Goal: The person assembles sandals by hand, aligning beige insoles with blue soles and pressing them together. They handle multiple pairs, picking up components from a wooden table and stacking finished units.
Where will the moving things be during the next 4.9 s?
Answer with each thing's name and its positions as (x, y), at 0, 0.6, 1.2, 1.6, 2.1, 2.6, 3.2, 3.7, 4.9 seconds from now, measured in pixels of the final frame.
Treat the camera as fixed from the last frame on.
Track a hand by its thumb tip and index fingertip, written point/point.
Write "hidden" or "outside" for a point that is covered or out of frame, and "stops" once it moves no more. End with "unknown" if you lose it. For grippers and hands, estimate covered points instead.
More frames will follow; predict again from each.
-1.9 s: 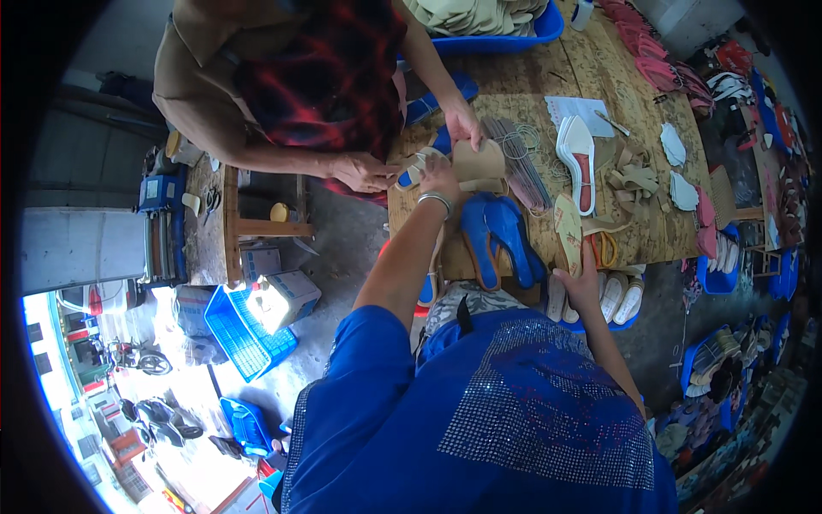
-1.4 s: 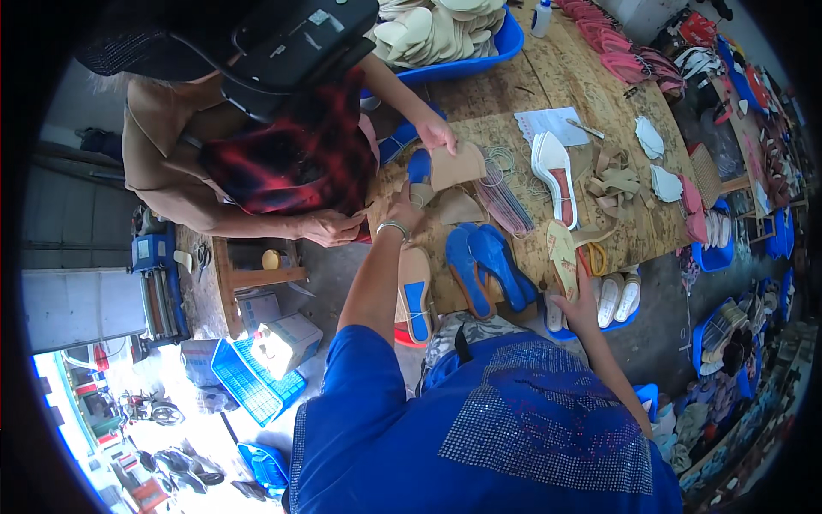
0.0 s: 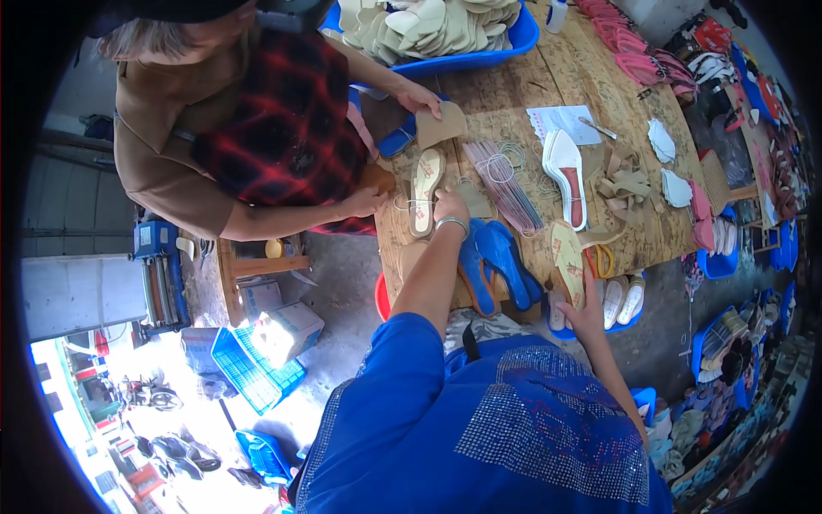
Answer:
blue and cream insole with brown trim: (568, 263) (567, 263) (558, 244) (559, 245) (571, 259) (576, 244) (552, 219) (557, 224) (547, 221)
beige toe piece: (473, 202) (474, 199) (496, 207) (479, 199) (469, 203) stops
beige toe piece: hidden hidden hidden hidden hidden (433, 187) (524, 259) (527, 262) (513, 263)
left hand: (463, 202)/(445, 192) (454, 200)/(446, 193) (486, 203)/(492, 192) (471, 193)/(458, 182) (401, 197)/(387, 171) (426, 198)/(424, 187) (509, 269)/(517, 250) (509, 263)/(508, 251) (495, 258)/(504, 258)
right hand: (558, 307)/(587, 267) (558, 307)/(586, 265) (555, 293)/(586, 247) (555, 295)/(583, 248) (561, 305)/(592, 265) (567, 291)/(595, 252) (544, 262)/(552, 220) (548, 268)/(556, 232) (540, 263)/(541, 242)

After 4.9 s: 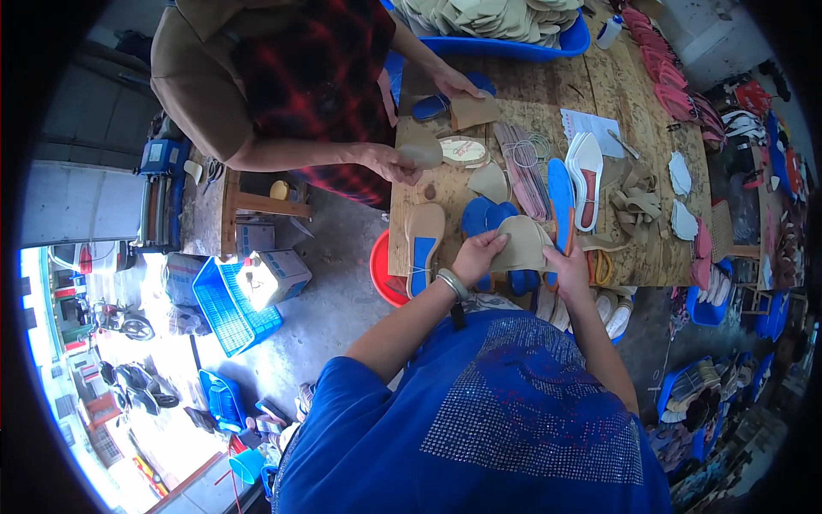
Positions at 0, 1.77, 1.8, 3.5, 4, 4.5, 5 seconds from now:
blue and cream insole with brown trim: (561, 212) (556, 243) (557, 245) (572, 262) (572, 258) (541, 266) (570, 271)
beige toe piece: (520, 244) (507, 232) (507, 233) (554, 190) (555, 189) (522, 225) hidden
left hand: (505, 235)/(513, 238) (483, 206)/(520, 207) (488, 208)/(522, 207) unknown
right hand: (546, 250)/(550, 231) (539, 299)/(566, 255) (539, 300)/(566, 256) (543, 305)/(571, 265) (543, 304)/(567, 263) (536, 306)/(542, 270) (562, 290)/(564, 275)

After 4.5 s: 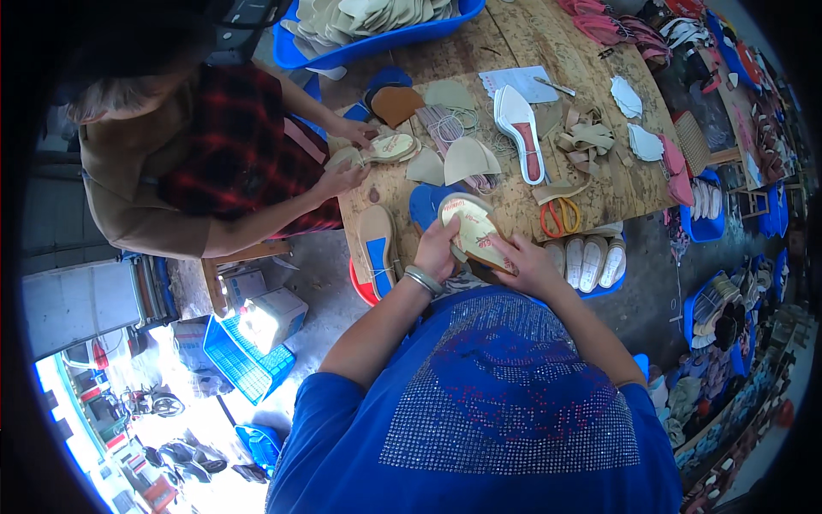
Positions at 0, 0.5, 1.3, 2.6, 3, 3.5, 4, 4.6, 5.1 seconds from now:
blue and cream insole with brown trim: (477, 234) (526, 229) (512, 200) stops
blue and cream insole with brown trim: hidden (466, 222) (464, 219) (476, 223) (465, 195) (473, 182) (486, 178) (502, 205) (484, 219)
beige toe piece: (473, 158) (473, 158) (475, 156) (410, 197) (430, 237) (441, 221) (440, 236) (436, 214) (447, 171)
beige toe piece: (461, 162) (461, 162) (468, 162) (405, 203) (426, 235) (401, 240) (382, 254) stops
left hand: (458, 217)/(467, 210) (429, 210)/(434, 219) (460, 173)/(445, 171) (392, 206)/(398, 196) (410, 234)/(417, 226) (388, 244)/(390, 238) (393, 231)/(411, 210) (411, 187)/(445, 162) unknown
right hand: (500, 274)/(492, 237) (531, 250)/(529, 235) (474, 246)/(476, 226) (502, 239)/(493, 222) (466, 228)/(465, 204) (469, 215)/(467, 191) (482, 222)/(472, 189) (517, 249)/(541, 199) (497, 262)/(532, 215)

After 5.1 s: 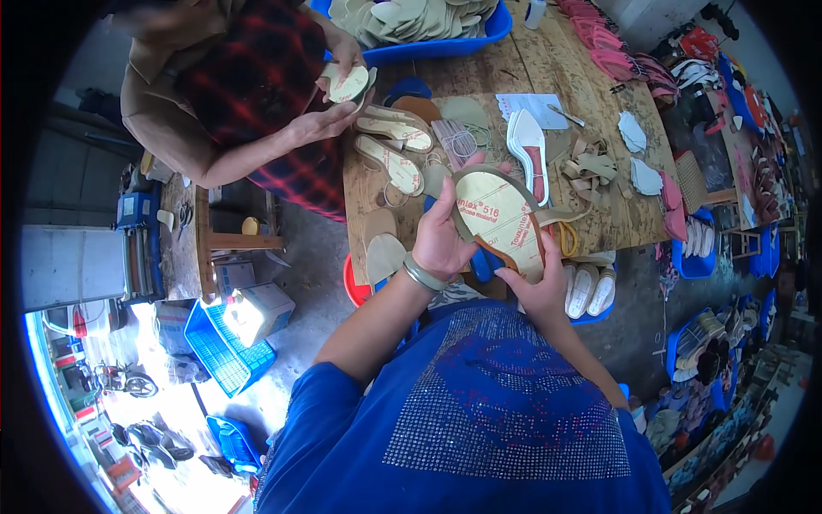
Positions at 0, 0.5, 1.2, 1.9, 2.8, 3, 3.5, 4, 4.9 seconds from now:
blue and cream insole with brown trim: (501, 225) (501, 229) (484, 232) (527, 234) (526, 224) stops
blue and cream insole with brown trim: (444, 251) (444, 251) (444, 251) (444, 251) (441, 234) (432, 233) (489, 225) (549, 230) (500, 240)
beige toe piece: (470, 177) (462, 175) (450, 191) hidden hidden hidden hidden hidden hidden
beige toe piece: (384, 257) (384, 257) (384, 257) (384, 257) (386, 257) (386, 258) (443, 228) (474, 224) (475, 189)
right hand: (501, 272)/(538, 230) (495, 274)/(533, 230) (482, 268)/(505, 223) (527, 246)/(527, 246) (443, 280)/(429, 268) (442, 261)/(428, 247) (540, 255)/(540, 227) (549, 254)/(551, 229) (509, 270)/(513, 242)

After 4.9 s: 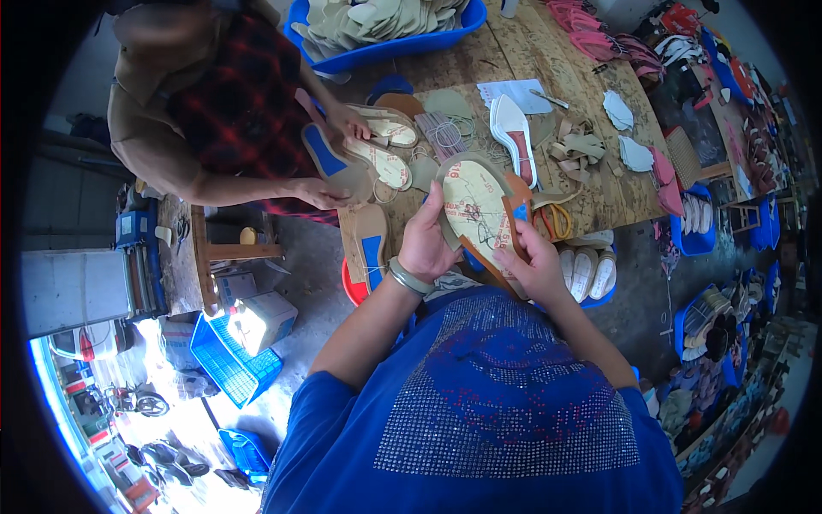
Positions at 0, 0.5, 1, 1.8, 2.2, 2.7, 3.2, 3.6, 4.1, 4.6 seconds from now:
blue and cream insole with brown trim: hidden hidden hidden hidden hidden hidden (342, 307) (333, 354) (295, 377) (240, 324)
blue and cream insole with brown trim: (483, 221) (486, 219) (471, 218) (515, 216) (508, 218) (518, 216) (400, 285) (361, 317) (314, 352) (280, 322)
left hand: (431, 182)/(473, 177) (435, 177)/(476, 173) (448, 192)/(459, 182) (398, 255)/(381, 240) (402, 266)/(390, 248) (399, 310)/(392, 286) (427, 298)/(423, 260) (400, 321)/(359, 288) (348, 347)/(315, 319) (307, 327)/(299, 309)
right hand: (498, 253)/(500, 224) (499, 249)/(501, 224) (488, 248)/(490, 225) (518, 252)/(541, 219) (504, 253)/(527, 226) (522, 241)/(537, 229) (437, 309)/(422, 287) (400, 353)/(384, 287) (332, 374)/(304, 326) (333, 360)/(319, 317)

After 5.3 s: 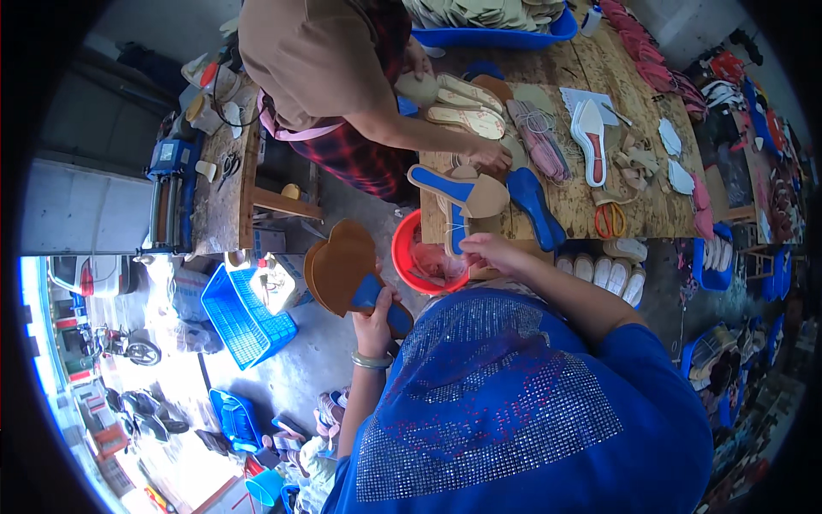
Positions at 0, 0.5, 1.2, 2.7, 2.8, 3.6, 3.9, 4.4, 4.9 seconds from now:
blue and cream insole with brown trim: (356, 278) (391, 263) (399, 259) (416, 247) (418, 247) (488, 214) (494, 213) (451, 203) (507, 186)
tan and blue insole: (459, 191) (462, 190) (494, 197) (570, 176) (570, 176) (570, 176) (570, 176) (570, 176) hidden
stack of blue insoles: (536, 208) (536, 208) (536, 208) (527, 192) (528, 192) (569, 182) (569, 197) (554, 207) (580, 211)
left hand: (390, 289)/(378, 267) (422, 277)/(424, 276) (426, 270)/(427, 268) (417, 248)/(434, 241) (417, 246)/(434, 240) (503, 222)/(501, 222) (509, 221)/(501, 221) (470, 214)/(446, 204) (527, 187)/(524, 188)
right hand: (461, 244)/(462, 251) (488, 205)/(486, 207) (521, 206)/(517, 206) (535, 212)/(542, 198) (536, 212)/(543, 198) (580, 209)/(574, 196) (584, 222)/(578, 209) (576, 230)/(568, 219) (598, 237)/(589, 228)

